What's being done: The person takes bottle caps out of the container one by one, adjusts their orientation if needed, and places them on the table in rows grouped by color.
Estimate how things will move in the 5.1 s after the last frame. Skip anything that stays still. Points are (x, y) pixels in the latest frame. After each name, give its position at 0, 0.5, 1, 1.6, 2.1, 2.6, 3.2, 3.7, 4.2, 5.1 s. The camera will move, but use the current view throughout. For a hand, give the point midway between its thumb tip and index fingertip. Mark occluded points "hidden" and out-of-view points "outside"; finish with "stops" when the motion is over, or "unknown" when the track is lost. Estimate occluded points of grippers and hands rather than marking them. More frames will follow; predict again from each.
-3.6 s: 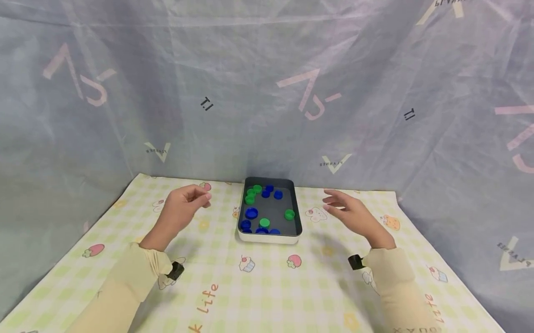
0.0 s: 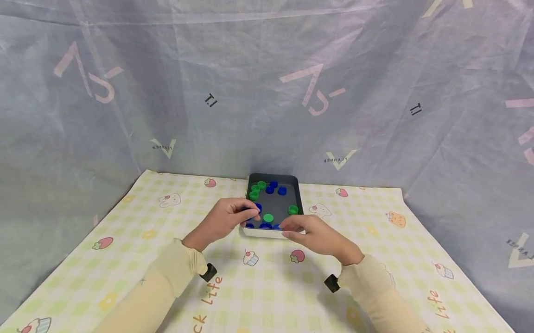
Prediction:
blue bottle cap: (251, 210) (261, 228) (264, 239) (226, 252) (221, 251) stops
green bottle cap: (268, 218) (268, 218) (268, 218) (268, 218) (268, 218) (268, 218) (268, 218) (268, 218) (265, 209) (259, 188)
left hand: (259, 214) (269, 233) (269, 244) (249, 215) (252, 224) (254, 220) (252, 228) (254, 221) (274, 220) (266, 190)
right hand: (281, 233) (271, 233) (266, 238) (225, 257) (217, 250) (235, 243) (307, 210) (310, 210) (305, 214) (294, 214)

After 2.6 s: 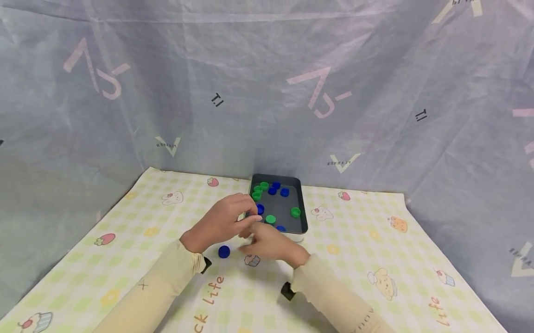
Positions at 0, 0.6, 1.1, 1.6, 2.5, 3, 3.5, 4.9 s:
green bottle cap: (270, 219) (270, 219) (270, 219) (269, 209) (265, 189) (254, 193) (245, 193) (265, 223)
left hand: (258, 221) (255, 228) (258, 221) (277, 221) (271, 191) (262, 193) (253, 195) (263, 227)
right hand: (238, 243) (311, 212) (314, 213) (309, 216) (298, 216) (284, 222) (283, 225) (268, 228)

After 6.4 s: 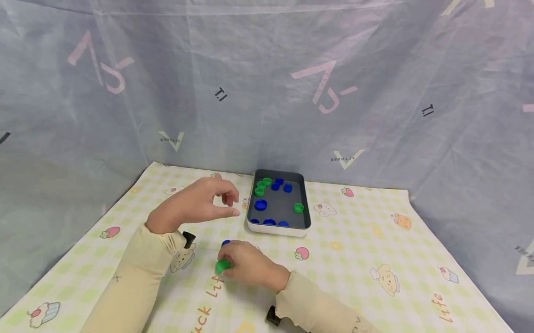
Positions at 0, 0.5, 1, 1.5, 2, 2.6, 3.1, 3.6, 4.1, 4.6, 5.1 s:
blue bottle cap: (255, 221) (255, 221) (255, 221) (255, 221) (255, 221) (255, 221) (255, 221) (258, 217) (261, 212) (265, 207) (269, 201)
left hand: (235, 210) (239, 212) (240, 214) (236, 210) (246, 219) (255, 220) (261, 217) (263, 225) (261, 224) (271, 207) (269, 197)
right hand: (221, 270) (222, 271) (224, 272) (253, 246) (300, 212) (311, 215) (306, 222) (298, 227) (296, 228) (290, 225) (277, 210)

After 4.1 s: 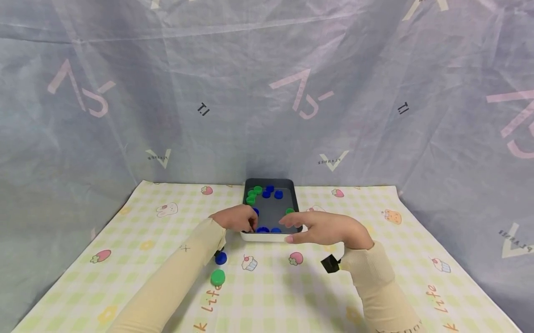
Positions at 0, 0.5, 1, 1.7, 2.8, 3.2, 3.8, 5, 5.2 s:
blue bottle cap: (250, 219) (252, 213) (252, 205) (246, 198) (255, 218) (240, 244) (237, 258) stops
left hand: (253, 231) (259, 213) (253, 202) (249, 199) (243, 213) (236, 209) stops
right hand: (283, 231) (276, 229) (261, 214) (261, 216) (255, 220) (238, 248) (235, 262) (269, 218) (289, 206)

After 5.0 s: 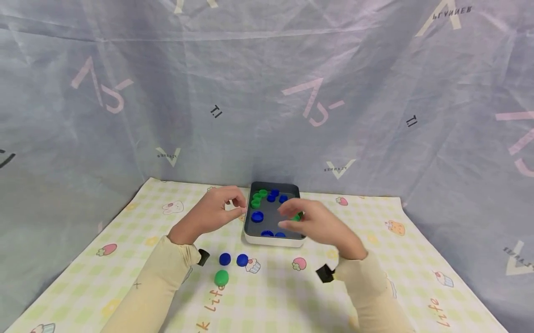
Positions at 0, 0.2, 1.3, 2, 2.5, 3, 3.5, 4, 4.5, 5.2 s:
green bottle cap: (296, 217) (296, 217) (296, 217) hidden hidden (280, 186) (261, 200) (258, 197) (258, 206) (266, 211)
left hand: (245, 211) (248, 209) (289, 216) (300, 224) (301, 223) (285, 190) (266, 209) (260, 208) (264, 215) (274, 217)
right hand: (279, 220) (299, 209) (306, 210) (306, 214) (305, 215) (301, 219) (287, 227) (278, 230) (276, 229) (273, 215)

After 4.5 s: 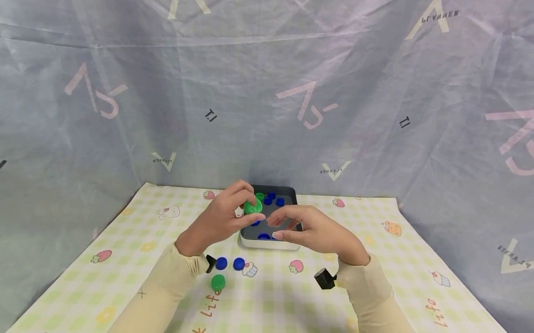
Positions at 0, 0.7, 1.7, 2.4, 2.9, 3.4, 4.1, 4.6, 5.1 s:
green bottle cap: (254, 207) (262, 212) (253, 229) (237, 279) stops
left hand: (259, 216) (269, 217) (253, 209) (253, 202) (260, 204) (259, 206) (261, 216) (266, 229) (263, 234)
right hand: (272, 230) (269, 216) (253, 232) (238, 285) (239, 286) (238, 287) (265, 239) (272, 229) (270, 235)

